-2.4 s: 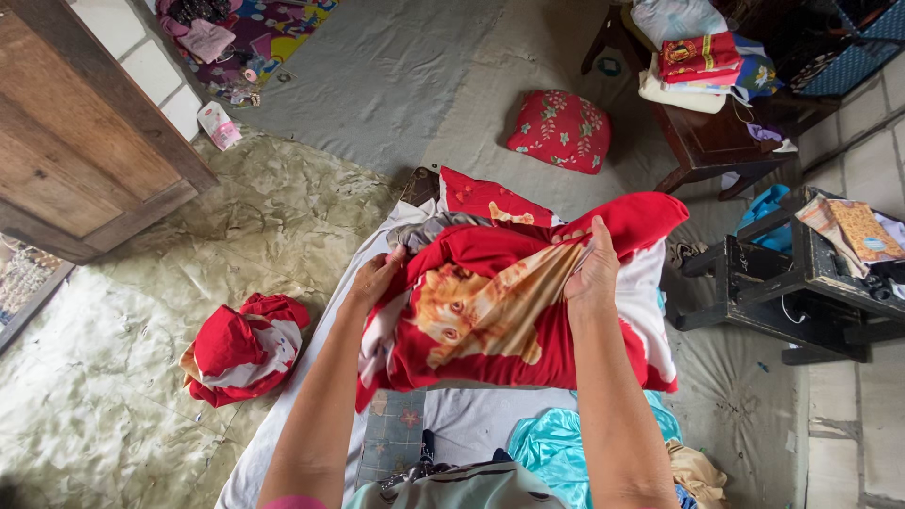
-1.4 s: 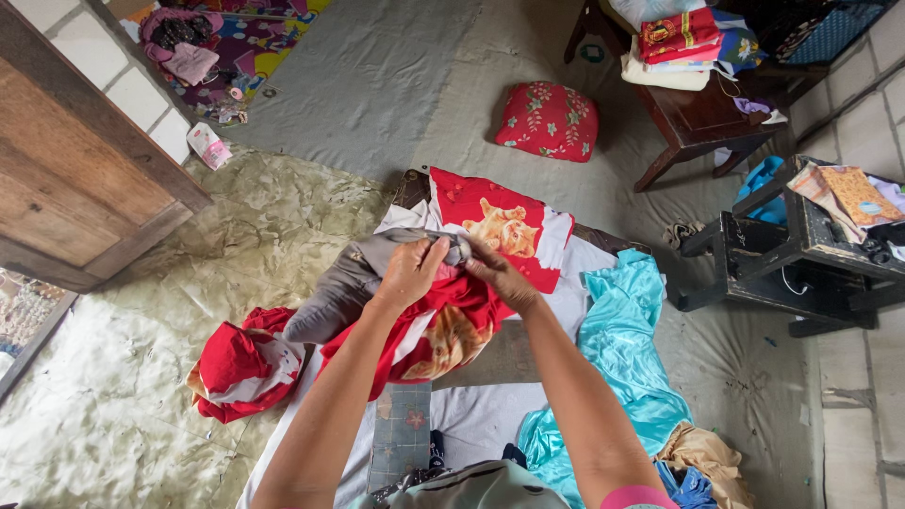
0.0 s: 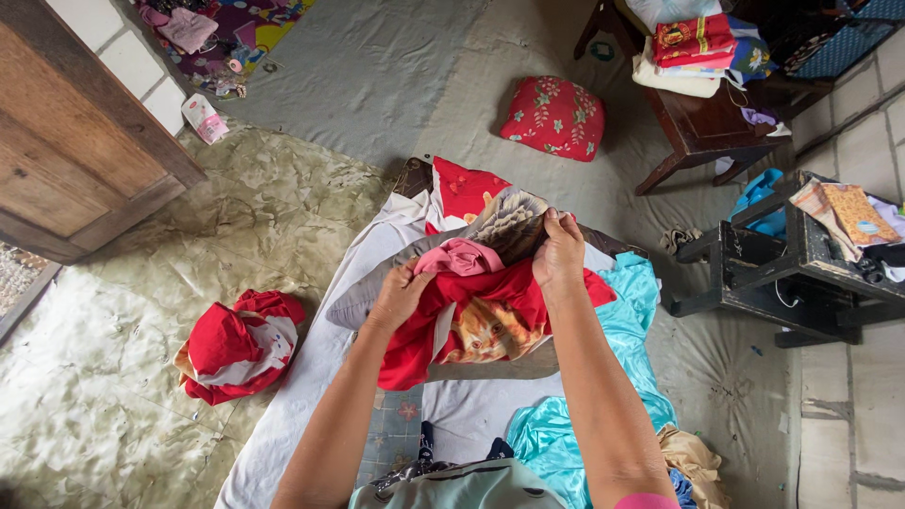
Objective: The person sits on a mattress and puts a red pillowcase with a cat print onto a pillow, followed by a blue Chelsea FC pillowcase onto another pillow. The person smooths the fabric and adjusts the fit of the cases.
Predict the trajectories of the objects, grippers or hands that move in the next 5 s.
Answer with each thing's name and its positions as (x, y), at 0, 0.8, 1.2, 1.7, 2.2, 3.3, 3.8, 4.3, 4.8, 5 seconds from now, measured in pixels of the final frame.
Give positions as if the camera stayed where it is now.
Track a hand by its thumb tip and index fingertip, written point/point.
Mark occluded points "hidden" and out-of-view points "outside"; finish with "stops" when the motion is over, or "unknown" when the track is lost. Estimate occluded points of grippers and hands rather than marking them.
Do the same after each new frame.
red cat-print pillowcase: (481, 314) (502, 354) (469, 369) (497, 351) (504, 366) (475, 178) (450, 190) (466, 208) (467, 251) (467, 256)
gray pillow with gold flowers: (438, 262) (457, 300) (442, 303) (440, 313) (432, 330) (482, 318) (449, 355) (442, 362) (459, 381) (459, 374)
left hand: (434, 271)/(439, 264) (450, 252)/(449, 247) (439, 230)/(426, 240) (438, 243)/(424, 254) (405, 263)/(409, 283) (381, 228)/(398, 237) (378, 232)/(390, 245) (383, 247)/(383, 263) (358, 265)/(388, 252) (371, 249)/(390, 250)
right hand: (550, 208)/(553, 219) (569, 224)/(566, 228) (515, 315)/(531, 274) (509, 222)/(498, 237) (496, 241)/(485, 242) (610, 238)/(578, 238) (548, 234)/(518, 251) (557, 234)/(531, 224) (551, 264)/(549, 238) (563, 250)/(561, 234)

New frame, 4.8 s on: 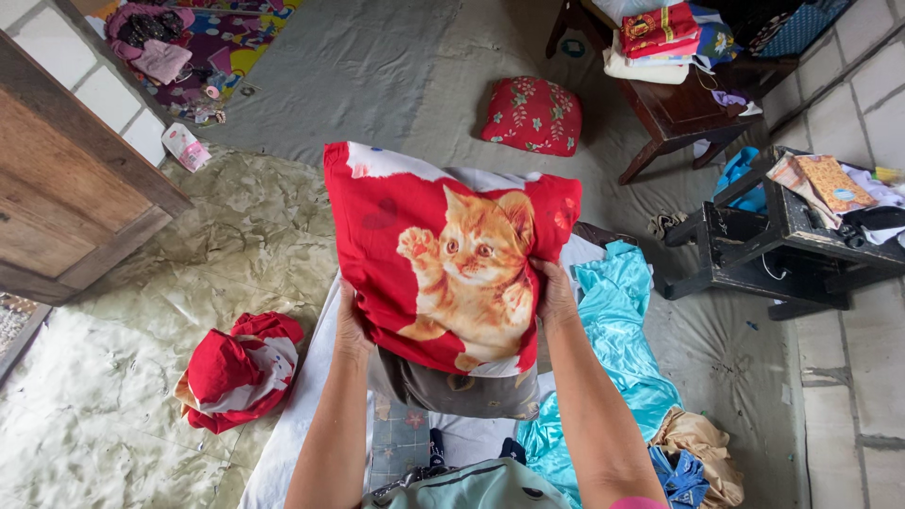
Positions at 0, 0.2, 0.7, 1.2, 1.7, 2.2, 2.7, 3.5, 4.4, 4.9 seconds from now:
red cat-print pillowcase: (450, 257) (451, 262) (455, 290) (476, 266) (484, 287) (471, 317) (436, 342) (254, 316) (269, 324) (269, 324)
gray pillow with gold flowers: (455, 387) (455, 381) (464, 366) (474, 350) (482, 264) stops
left hand: (342, 281)/(372, 266) (353, 264)/(374, 263) (377, 277)/(366, 283) (361, 233)/(385, 231) (379, 260)/(391, 260) (365, 308)/(376, 306) (325, 345)/(338, 339) (169, 346)/(151, 336) (303, 285)/(308, 285) (418, 273)/(420, 268)
right hand: (533, 262)/(530, 237) (544, 248)/(541, 232) (559, 256)/(543, 248) (611, 215)/(594, 202) (598, 235)/(591, 239) (553, 245)/(549, 249) (496, 253)/(493, 254) (331, 266)/(332, 238) (437, 280)/(434, 276) (535, 282)/(532, 278)

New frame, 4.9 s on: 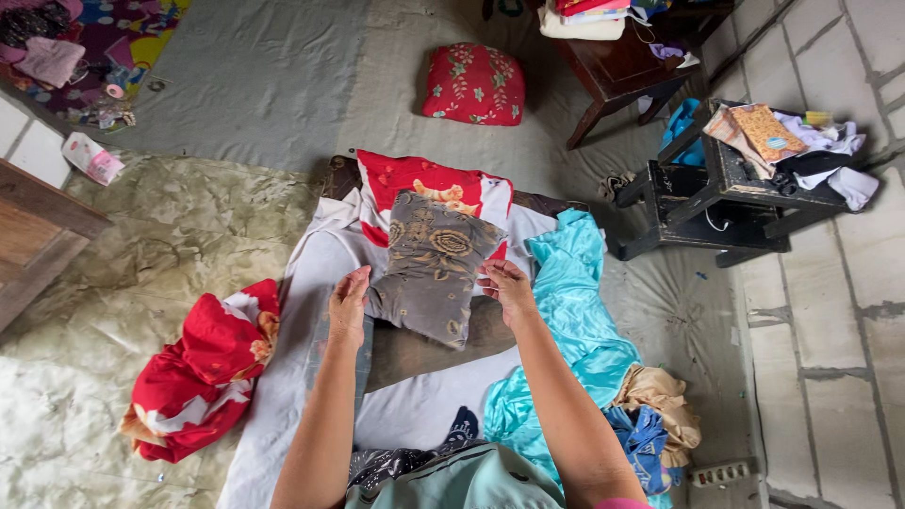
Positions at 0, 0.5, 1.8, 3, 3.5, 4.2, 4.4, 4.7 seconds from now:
gray pillow with gold flowers: (431, 266) (431, 266) (431, 266) (443, 277) (448, 275) (472, 275) stops
red cat-print pillowcase: (436, 189) (436, 189) (436, 189) (436, 189) (436, 189) (436, 189) (436, 189) (456, 199)
left hand: (365, 276)/(367, 270) (407, 269)/(407, 263) (424, 204)/(425, 203) (412, 244)/(398, 241) (430, 235)/(421, 235) (447, 233)/(441, 228) (429, 232)/(413, 225) (428, 228)/(405, 216)
right hand: (489, 268)/(486, 264) (523, 257)/(520, 255) (504, 217)/(501, 218) (465, 234)/(473, 229) (477, 240)/(486, 239) (484, 226)/(491, 218) (464, 226)/(475, 208) (460, 222)/(475, 204)

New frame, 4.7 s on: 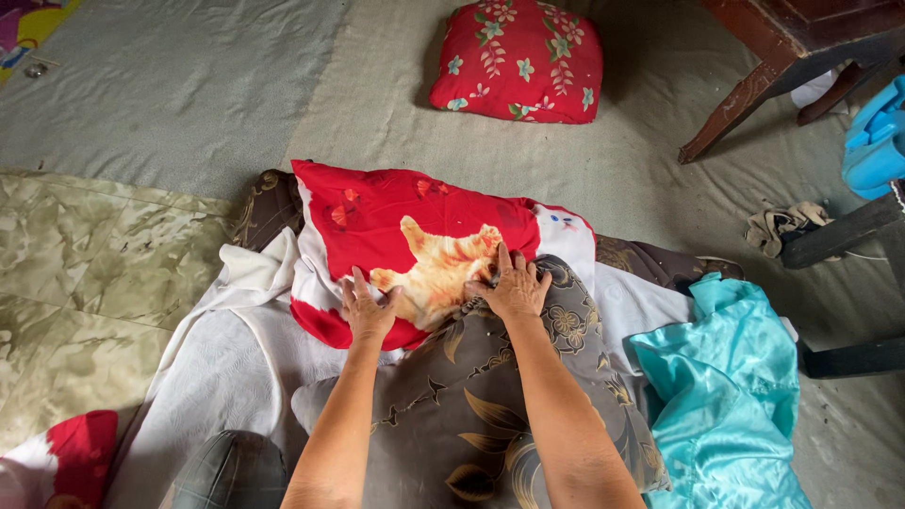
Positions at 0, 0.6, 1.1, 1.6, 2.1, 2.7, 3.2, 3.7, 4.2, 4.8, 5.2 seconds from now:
red cat-print pillowcase: (436, 247) (440, 245) (444, 279) (447, 298) (420, 330) (417, 338) (411, 340) (441, 505) (435, 451) (430, 461) (414, 499)
blue plaid cartoon pillow: hidden hidden hidden hidden hidden (421, 296) (357, 367) outside outside (461, 483) outside
left hand: (402, 290)/(353, 266) (376, 276)/(383, 274) (393, 283)/(330, 240) (391, 305)/(388, 303) (381, 402)/(378, 402) (373, 311)/(357, 307) (229, 343)/(248, 373) outside outside (415, 488)/(396, 454) outside
right hand: (468, 284)/(505, 242) (512, 276)/(515, 277) (508, 359)/(525, 378) (509, 368)/(522, 378) (441, 293)/(475, 265) (450, 306)/(473, 319) (422, 436)/(473, 472) outside outside (566, 488)/(602, 476) (546, 458)/(571, 437)

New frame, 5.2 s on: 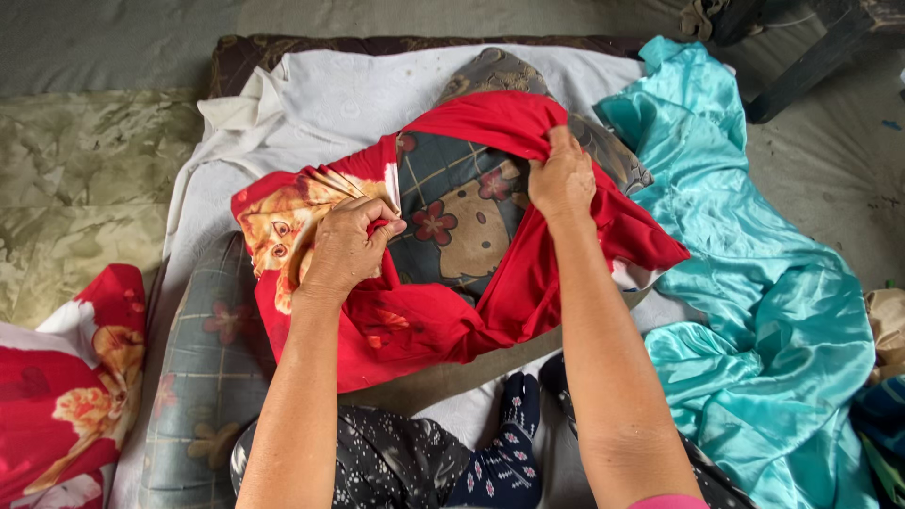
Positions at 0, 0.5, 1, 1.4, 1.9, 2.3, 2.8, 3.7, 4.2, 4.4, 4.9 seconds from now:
red cat-print pillowcase: (438, 269) (429, 288) (436, 302) (438, 305) (471, 331) (435, 306) (455, 301) (446, 299) (392, 280) (358, 277) (338, 281)
blue plaid cartoon pillow: (455, 215) (477, 275) (479, 293) (469, 274) (466, 242) (479, 249) (490, 225) (497, 216) (495, 305) (493, 302) (486, 324)
left hand: (403, 224)/(391, 220) (457, 252)/(422, 207) (473, 230)/(455, 221) (441, 223)/(429, 217) (427, 161)/(420, 141) (534, 270)/(529, 255) (500, 156)/(483, 157) (504, 161)/(492, 154) (517, 306)/(505, 286) (530, 241)/(517, 192) (479, 219)/(477, 218)
right hand: (535, 155)/(552, 134) (569, 244)/(552, 236) (541, 217)/(563, 182) (581, 214)/(584, 195) (571, 227)/(572, 211) (569, 246)/(580, 224) (583, 263)/(583, 211) (583, 297)/(583, 231) (580, 215)/(595, 192) (545, 215)/(541, 207) (552, 233)/(557, 221)

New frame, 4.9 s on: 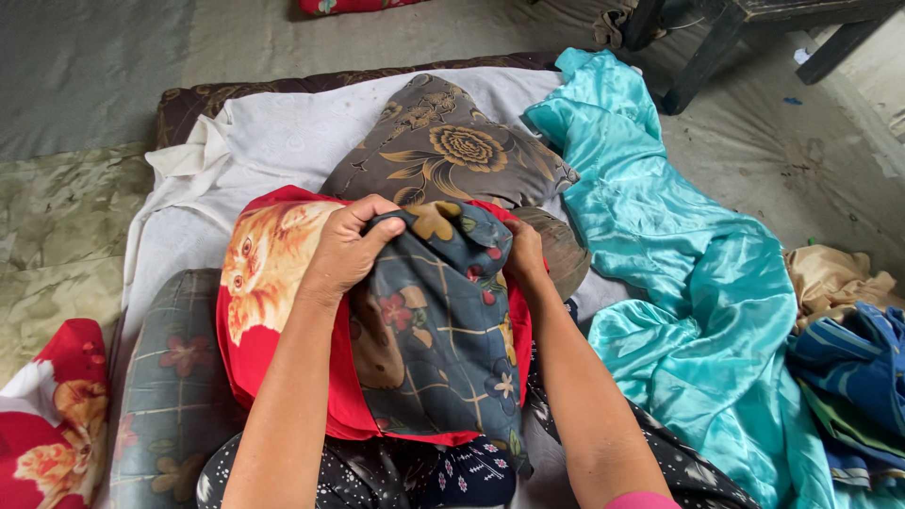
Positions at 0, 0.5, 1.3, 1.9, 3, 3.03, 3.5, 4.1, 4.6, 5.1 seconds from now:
red cat-print pillowcase: (297, 304) (321, 307) (427, 295) (391, 308) (380, 330) (378, 328) (387, 336) (346, 327) (361, 262) (366, 285)
blue plaid cartoon pillow: (431, 318) (437, 308) (569, 303) (546, 289) (538, 257) (535, 253) (543, 264) stops
left hand: (406, 222)/(405, 221) (322, 219)/(308, 209) (391, 226)/(347, 200) (239, 242)/(246, 270) (272, 258)/(270, 267) (288, 261)/(275, 262) (353, 292)/(350, 285) (295, 272)/(291, 266) (347, 290)/(310, 264) (365, 294)/(355, 270)
right hand: (492, 233)/(496, 221) (426, 245)/(452, 215) (534, 235)/(551, 209) (593, 197)/(599, 207) (606, 168)/(615, 173) (586, 172)/(600, 171) (433, 280)/(417, 232) (404, 290)/(397, 280) (383, 253)/(393, 210) (376, 277)/(370, 266)

